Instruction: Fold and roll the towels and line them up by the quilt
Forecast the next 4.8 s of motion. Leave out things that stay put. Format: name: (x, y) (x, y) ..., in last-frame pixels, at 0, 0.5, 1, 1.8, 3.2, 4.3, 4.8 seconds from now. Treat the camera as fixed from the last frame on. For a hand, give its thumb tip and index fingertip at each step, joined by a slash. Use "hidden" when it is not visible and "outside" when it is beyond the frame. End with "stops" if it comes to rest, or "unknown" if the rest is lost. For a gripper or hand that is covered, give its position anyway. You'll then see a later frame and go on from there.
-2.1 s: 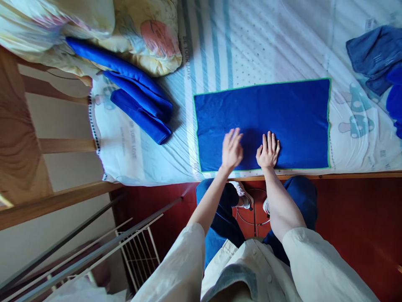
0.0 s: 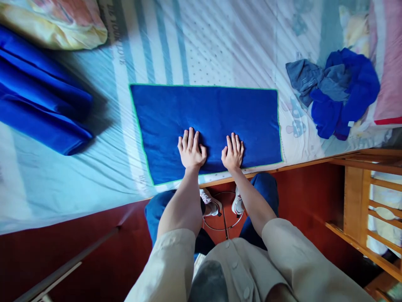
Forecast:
blue towel with green trim: (212, 128) (212, 128) (212, 128) (212, 128) (212, 128) (229, 130) (229, 132)
left hand: (205, 145)/(199, 130) (206, 145)/(200, 130) (206, 145)/(201, 130) (206, 145)/(200, 130) (234, 182)/(235, 168) (222, 99)/(222, 88) (218, 84)/(217, 80)
right hand: (226, 148)/(227, 136) (243, 132)/(243, 121) (240, 116)/(241, 104) (268, 97)/(273, 91) (234, 175)/(232, 169) (228, 170)/(226, 174) (231, 174)/(228, 177)

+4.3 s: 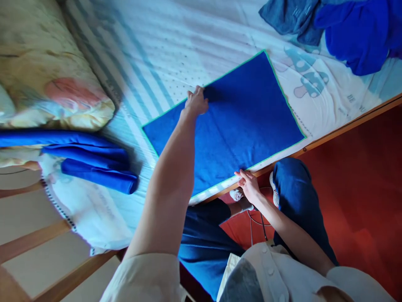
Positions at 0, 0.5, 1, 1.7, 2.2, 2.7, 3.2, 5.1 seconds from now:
blue towel with green trim: (229, 128) (227, 130) (241, 175) hidden hidden outside (158, 118) (226, 145)
left hand: (209, 99)/(205, 88) (190, 86)/(189, 83) unknown
right hand: (238, 169)/(240, 174) (240, 174)/(240, 177) (303, 213)/(295, 201) unknown

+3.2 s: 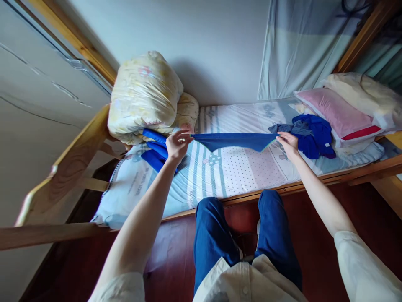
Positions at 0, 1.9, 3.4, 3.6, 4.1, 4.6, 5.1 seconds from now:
blue towel with green trim: (234, 141) (237, 171) (234, 173) (235, 172) stops
left hand: (194, 138)/(190, 132) (212, 196)/(206, 193) (208, 154)/(207, 155) (209, 153)/(208, 153) (223, 181)/(219, 174) (217, 201)/(214, 191) (210, 202)/(209, 194)

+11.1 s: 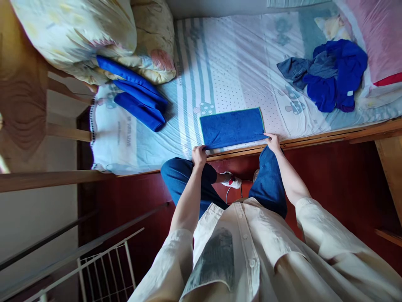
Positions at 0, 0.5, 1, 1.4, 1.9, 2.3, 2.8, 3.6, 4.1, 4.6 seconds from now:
right hand: (267, 139)/(261, 134) (266, 137)/(262, 134) (264, 133)/(267, 138) (264, 134)/(266, 139) (264, 134)/(265, 138) (263, 134)/(264, 137) (264, 134)/(265, 136) (259, 137)/(260, 134) (265, 139)/(260, 132) (265, 135)/(261, 131)

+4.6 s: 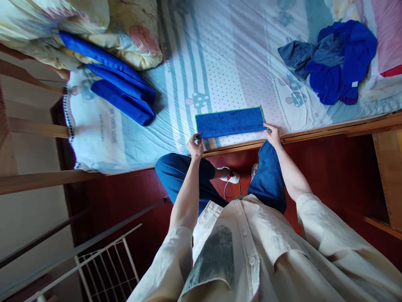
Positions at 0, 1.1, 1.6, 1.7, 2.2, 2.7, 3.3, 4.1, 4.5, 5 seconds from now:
blue towel with green trim: (230, 122) (232, 129) (231, 129) (231, 129) (231, 129) (231, 129) (231, 129) (233, 127) (235, 132) (234, 132)
left hand: (199, 139)/(201, 133) (195, 136)/(197, 134) (198, 138)/(197, 137) (198, 138)/(197, 137) (200, 140)/(203, 137) (202, 140)/(206, 136) (204, 146)/(206, 135) (201, 138)/(201, 133) (201, 136)/(201, 134) (202, 134)/(203, 133)

